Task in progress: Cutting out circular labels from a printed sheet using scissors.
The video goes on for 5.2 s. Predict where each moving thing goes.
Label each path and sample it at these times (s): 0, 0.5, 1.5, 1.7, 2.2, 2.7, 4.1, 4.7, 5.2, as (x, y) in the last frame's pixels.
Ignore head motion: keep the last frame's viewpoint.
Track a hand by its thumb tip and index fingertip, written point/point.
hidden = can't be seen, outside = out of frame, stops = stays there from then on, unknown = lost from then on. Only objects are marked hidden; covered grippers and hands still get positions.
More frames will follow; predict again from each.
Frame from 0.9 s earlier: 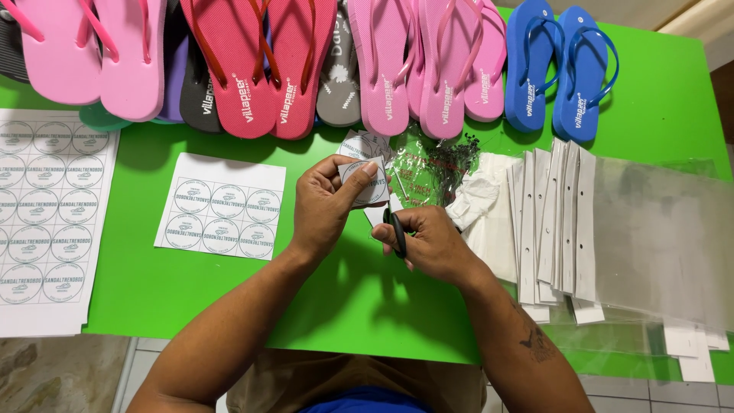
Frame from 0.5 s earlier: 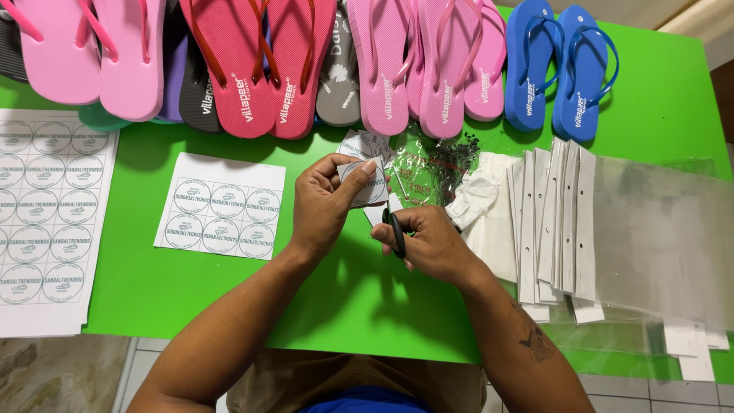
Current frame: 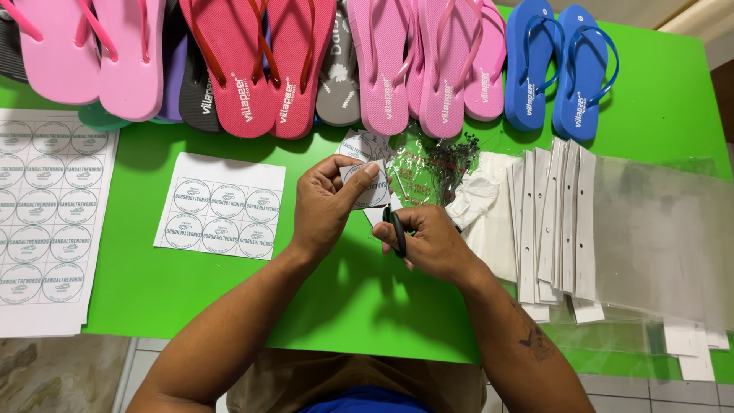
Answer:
black-handled scissors: (392, 219) (392, 217) (455, 173) (464, 175) (454, 182) (483, 177) stops
round printed paper label: (366, 185) (367, 185) (361, 168) (368, 171) (394, 181) (406, 183) (357, 151) stops
left hand: (373, 169)/(369, 168) (379, 167)/(374, 165) (364, 156)/(360, 154) (368, 160)/(363, 156) (387, 178)/(380, 176) (394, 188)/(387, 185) (352, 153)/(346, 164) (347, 153)/(344, 159) (352, 153)/(340, 156)
right hand: (372, 224)/(386, 251) (372, 223)/(386, 250) (447, 174)/(413, 180) (424, 174)/(429, 171) (408, 188)/(435, 172) (434, 171)/(457, 164) (430, 175)/(451, 164) stops

